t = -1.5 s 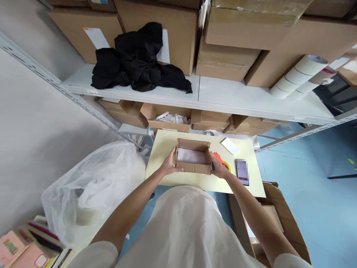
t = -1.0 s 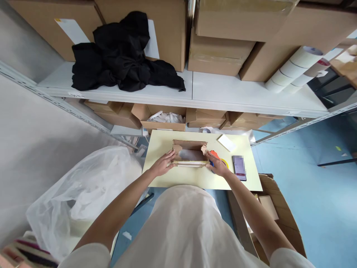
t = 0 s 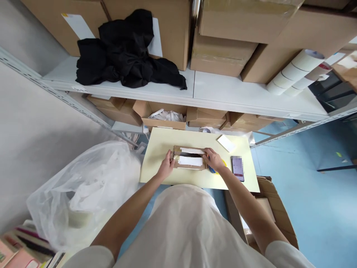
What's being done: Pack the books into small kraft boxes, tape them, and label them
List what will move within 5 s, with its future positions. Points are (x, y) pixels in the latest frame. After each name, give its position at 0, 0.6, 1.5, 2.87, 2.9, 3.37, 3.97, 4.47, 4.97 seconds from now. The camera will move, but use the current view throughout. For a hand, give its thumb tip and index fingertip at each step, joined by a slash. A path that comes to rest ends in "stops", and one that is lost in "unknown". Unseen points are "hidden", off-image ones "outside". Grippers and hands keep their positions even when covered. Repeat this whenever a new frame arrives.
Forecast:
small kraft cardboard box: (190, 158) (191, 160) (192, 161) (185, 163) (185, 163) (185, 163) (185, 163) (191, 160) (197, 156)
blue and orange tape dispenser: (215, 167) (215, 167) (220, 149) (195, 157) (195, 157) (201, 156) (201, 156) (207, 156) (222, 157)
left hand: (174, 160)/(170, 150) (185, 170)/(182, 153) (185, 172)/(184, 157) (186, 156)/(184, 158) (185, 156)/(183, 158) (165, 158)/(163, 161) (171, 162)/(165, 152) (181, 173)/(186, 149) (192, 174)/(192, 151)
right hand: (205, 156)/(203, 149) (204, 161)/(201, 154) (224, 153)/(224, 158) (202, 152)/(210, 157) (202, 152)/(209, 157) (206, 152)/(213, 157) (206, 152)/(212, 158) (208, 153)/(218, 157) (222, 157)/(228, 161)

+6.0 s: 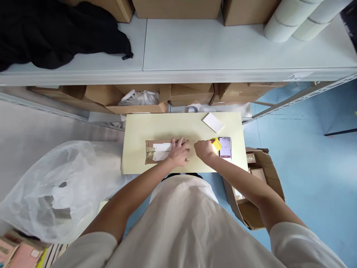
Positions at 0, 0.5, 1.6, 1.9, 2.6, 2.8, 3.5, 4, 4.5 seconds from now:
small kraft cardboard box: (166, 151) (166, 153) (162, 149) (162, 145) (165, 144) (167, 145) (166, 149) stops
blue and orange tape dispenser: (214, 146) (202, 143) (200, 147) (200, 147) (203, 146) (202, 148) (201, 157) stops
left hand: (189, 162)/(189, 154) (164, 156)/(150, 138) (153, 144)/(152, 141) (151, 145)/(144, 135) (176, 158)/(182, 135) (180, 153)/(181, 135) (202, 144)/(199, 146) (199, 145)/(197, 146) (195, 145)/(191, 142)
right hand: (193, 148)/(198, 148) (200, 147)/(204, 148) (178, 144)/(182, 144) unknown

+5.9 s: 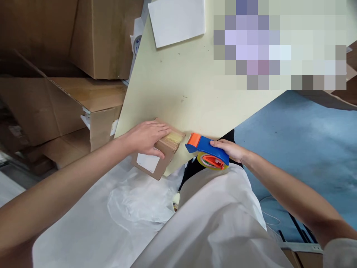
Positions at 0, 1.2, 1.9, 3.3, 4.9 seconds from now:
small kraft cardboard box: (156, 151) (148, 150) (134, 144) (129, 148) (126, 145)
blue and orange tape dispenser: (208, 152) hidden (198, 121) (188, 133) (179, 110)
left hand: (165, 157)/(174, 133) (149, 130)/(143, 115) (149, 129)/(144, 119) (147, 127)/(112, 110) (159, 138)/(131, 114)

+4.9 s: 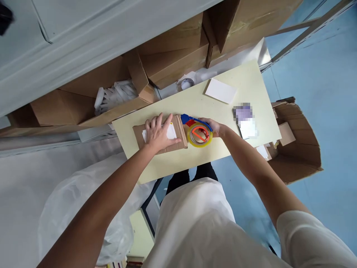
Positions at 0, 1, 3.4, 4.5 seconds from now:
small kraft cardboard box: (161, 135) (163, 140) (168, 137) (181, 138)
blue and orange tape dispenser: (198, 131) hidden outside outside
left hand: (180, 142)/(171, 117) (181, 146)/(174, 121) (160, 161)/(149, 146) (161, 157)/(160, 151)

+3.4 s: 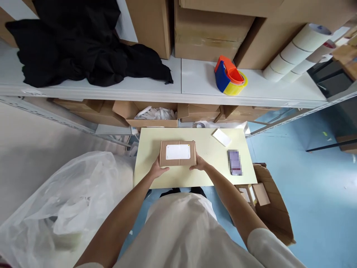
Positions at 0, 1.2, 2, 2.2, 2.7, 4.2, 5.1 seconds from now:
small kraft cardboard box: (178, 153) (191, 156) stops
white adhesive label: hidden hidden hidden hidden hidden (221, 131) (208, 131)
left hand: (169, 168)/(164, 154) (177, 162)/(176, 158) (176, 164)/(173, 152) (186, 162)/(185, 153) (212, 144)/(212, 141) (218, 134)/(217, 134) (217, 130)/(217, 134)

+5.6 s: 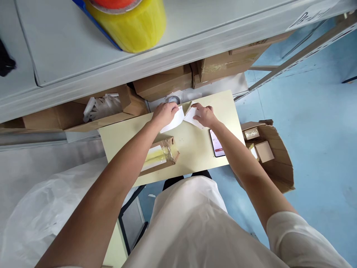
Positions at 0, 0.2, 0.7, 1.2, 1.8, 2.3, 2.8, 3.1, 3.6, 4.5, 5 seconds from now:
white adhesive label: (173, 120) (169, 117) (164, 143) (114, 191) (89, 246) (90, 242) (91, 245) (84, 251) (62, 238) (114, 193) (152, 173)
label backing paper: hidden hidden hidden hidden hidden hidden hidden hidden hidden (92, 180) (77, 117)
left hand: (177, 109)/(178, 111) (170, 106)/(171, 107) (157, 134)/(159, 135) (115, 215)/(127, 200) (78, 261)/(99, 239) (78, 262)/(99, 239) (82, 259)/(100, 242) (81, 261)/(97, 248) (81, 257)/(94, 248) (87, 194)/(93, 194) (65, 119)/(71, 119)
right hand: (194, 117)/(192, 107) (197, 114)/(195, 104) (172, 136)/(175, 122) (120, 219)/(110, 213) (100, 250)/(84, 252) (102, 245)/(92, 241) (100, 250)/(89, 247) (91, 262)/(82, 255) (86, 259)/(86, 251) (128, 199)/(134, 197) (161, 193)/(165, 191)

